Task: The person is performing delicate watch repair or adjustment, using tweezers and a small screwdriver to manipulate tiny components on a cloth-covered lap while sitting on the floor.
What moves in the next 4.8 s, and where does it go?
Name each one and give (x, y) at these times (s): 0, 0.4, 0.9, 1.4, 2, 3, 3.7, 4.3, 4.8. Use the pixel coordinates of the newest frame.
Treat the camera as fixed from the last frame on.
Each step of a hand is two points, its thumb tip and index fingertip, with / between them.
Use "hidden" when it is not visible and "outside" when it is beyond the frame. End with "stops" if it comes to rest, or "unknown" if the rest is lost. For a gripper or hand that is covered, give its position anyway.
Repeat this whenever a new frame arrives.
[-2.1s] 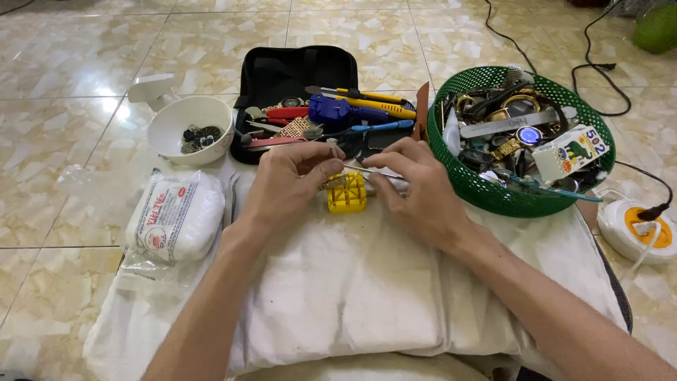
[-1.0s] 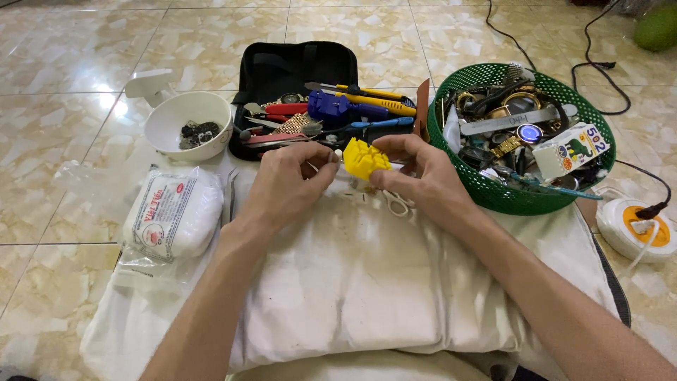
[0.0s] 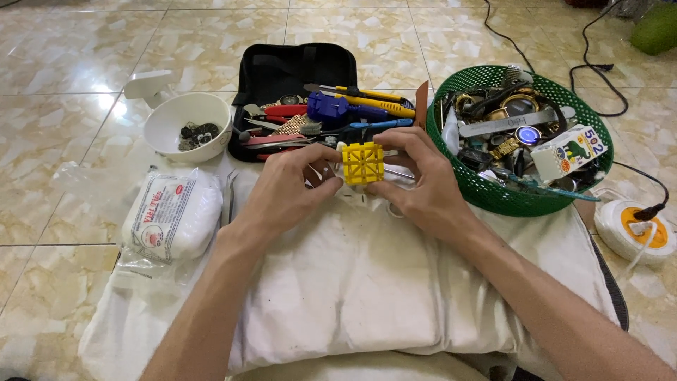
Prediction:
yellow watch band holder block: (363, 164) (363, 165) (377, 148) (377, 148) (376, 151) (334, 194) stops
metal link wristwatch: (315, 177) (318, 177) (319, 186) (278, 185) (324, 186) (298, 176) (320, 170) (323, 172) (315, 177)
left hand: (335, 182)/(342, 161) (342, 190)/(342, 161) (341, 198)/(348, 191) (353, 196)/(348, 199) (351, 193)/(350, 191) (298, 181)/(304, 171) (323, 172)/(320, 162) (317, 169)/(322, 159) (317, 167)/(319, 156)
right hand: (365, 187)/(372, 135) (367, 187)/(376, 138) (375, 172)/(395, 135) (376, 172)/(397, 136) (375, 175)/(395, 137) (341, 217)/(338, 175) (324, 174)/(320, 168) (335, 170)/(330, 167) (353, 170)/(347, 164)

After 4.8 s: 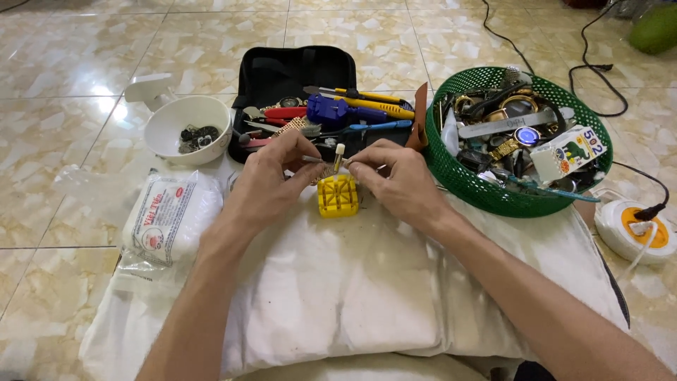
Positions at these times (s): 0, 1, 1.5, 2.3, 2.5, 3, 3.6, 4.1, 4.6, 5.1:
yellow watch band holder block: (338, 197) (338, 197) (338, 197) (336, 196) (335, 198) (334, 217) stops
metal link wristwatch: (315, 178) (323, 180) (323, 178) (315, 174) (311, 171) (314, 173) (306, 185) (306, 185) (296, 182) (290, 175)
thin steel pin punch: (312, 159) (316, 166) (317, 164) (312, 162) (307, 157) hidden hidden (331, 191) stops
left hand: (317, 168)/(320, 156) (322, 178)/(323, 165) (322, 176)/(325, 164) (315, 171)/(319, 161) (311, 166)/(312, 156) (314, 175)/(314, 167) (306, 171)/(313, 148) (292, 175)/(306, 154) (279, 180)/(286, 174) (301, 143)/(295, 132)
right hand: (353, 170)/(348, 164) (371, 180)/(358, 164) (366, 182)/(357, 166) (352, 195)/(345, 187) (349, 203)/(347, 198) (367, 180)/(362, 166) (361, 185)/(351, 173) (361, 190)/(345, 182) (371, 180)/(356, 173) (376, 174)/(365, 165)

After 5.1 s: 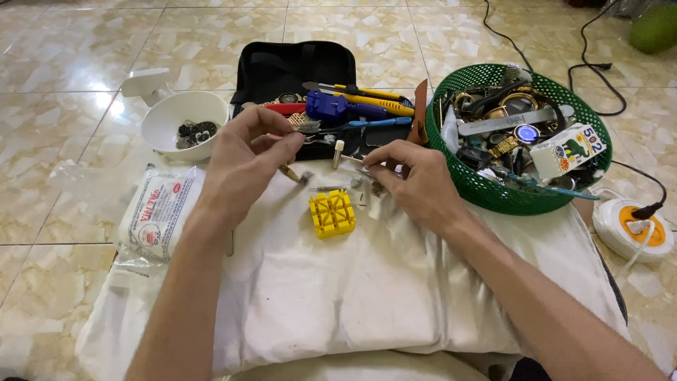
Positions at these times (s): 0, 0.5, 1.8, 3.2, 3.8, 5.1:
metal link wristwatch: (289, 171) (329, 185) (332, 174) (335, 180) (345, 174) (347, 179)
left hand: (300, 140)/(294, 129) (329, 181)/(336, 171) (329, 179)/(338, 166) (331, 182)/(335, 168) (351, 183)/(350, 169) (348, 173)/(351, 168)
right hand: (375, 172)/(364, 162) (382, 170)/(369, 162) (386, 186)/(369, 179) (351, 181)/(348, 171) (358, 185)/(350, 168) (378, 189)/(366, 185)

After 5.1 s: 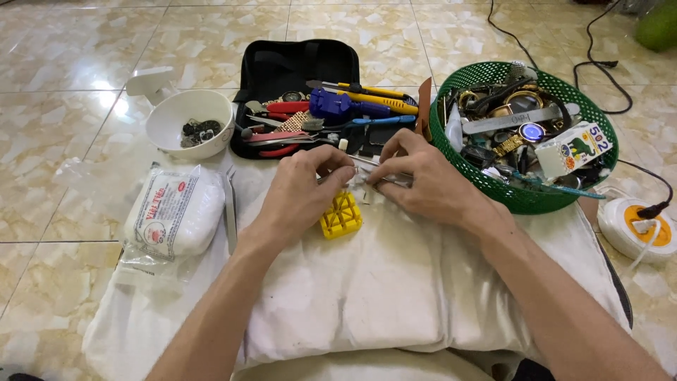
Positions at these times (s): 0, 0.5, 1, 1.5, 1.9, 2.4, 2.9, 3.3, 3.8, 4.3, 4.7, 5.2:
left hand: (350, 172)/(353, 167) (348, 172)/(353, 166) (347, 171)/(350, 160) (348, 172)/(351, 161) (347, 170)/(350, 158) (347, 172)/(348, 160) (345, 175)/(352, 160) (346, 167)/(352, 155) (346, 163)/(355, 148) (351, 168)/(355, 151) stops
right hand: (380, 187)/(368, 184) (374, 170)/(369, 155) (367, 170)/(362, 157) (368, 169)/(363, 158) (366, 168)/(362, 156) (364, 167)/(360, 156) (365, 166)/(355, 155) (366, 167)/(361, 157) (360, 162)/(357, 153) (358, 164)/(355, 157) stops

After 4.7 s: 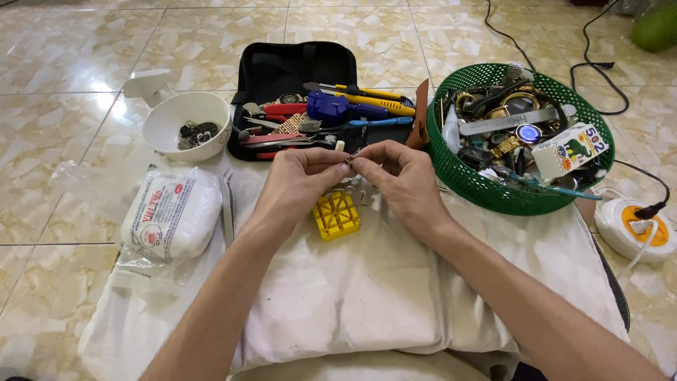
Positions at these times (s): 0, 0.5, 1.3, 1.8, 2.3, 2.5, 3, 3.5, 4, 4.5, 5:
metal link wristwatch: (346, 181) (346, 181) (348, 181) (349, 182) (348, 182) (349, 182) (346, 182) (359, 178) (355, 182) stops
left hand: (349, 172)/(354, 156) (348, 171)/(353, 158) (350, 175)/(353, 161) (352, 174)/(354, 162) (352, 174)/(353, 160) (353, 175)/(353, 161) (340, 166)/(347, 158) (354, 182)/(362, 169) (360, 172)/(365, 153) (364, 183)/(373, 171) (360, 183)/(365, 173)
right hand: (355, 165)/(353, 159) (354, 165)/(352, 161) (358, 169)/(358, 161) (359, 169)/(356, 161) (355, 170)/(355, 162) (356, 169)/(355, 163) (383, 155)/(383, 153) (394, 173)/(383, 161) (386, 173)/(383, 154) (385, 168)/(382, 159) (376, 191)/(382, 183)

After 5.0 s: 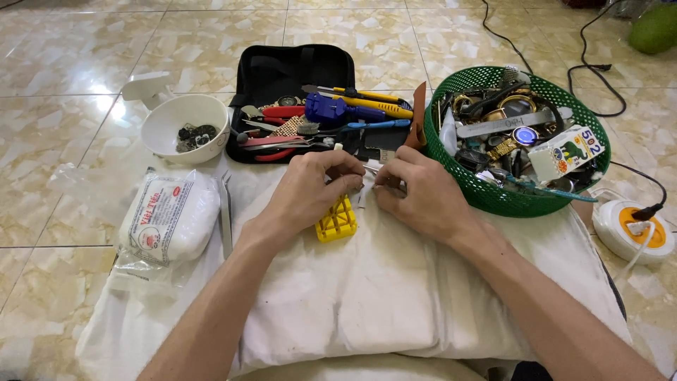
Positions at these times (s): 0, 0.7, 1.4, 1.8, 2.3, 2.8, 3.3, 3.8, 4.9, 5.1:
metal link wristwatch: (358, 187) (358, 188) (284, 187) (284, 187) hidden hidden hidden hidden hidden hidden
left hand: (358, 186)/(362, 175) (357, 182)/(360, 173) (364, 191)/(374, 182) (359, 189)/(366, 183) (345, 174)/(348, 168) (339, 170)/(343, 166) (338, 161)/(341, 159) (339, 162)/(346, 158) (334, 175)/(342, 167) (336, 172)/(344, 164)
right hand: (374, 194)/(380, 185) (383, 179)/(378, 174) (397, 161)/(387, 163) (451, 142)/(406, 158) (478, 124)/(408, 155) (435, 150)/(392, 186) (462, 120)/(395, 164) (443, 120)/(383, 165) (362, 201)/(354, 199) (360, 200)/(354, 199)

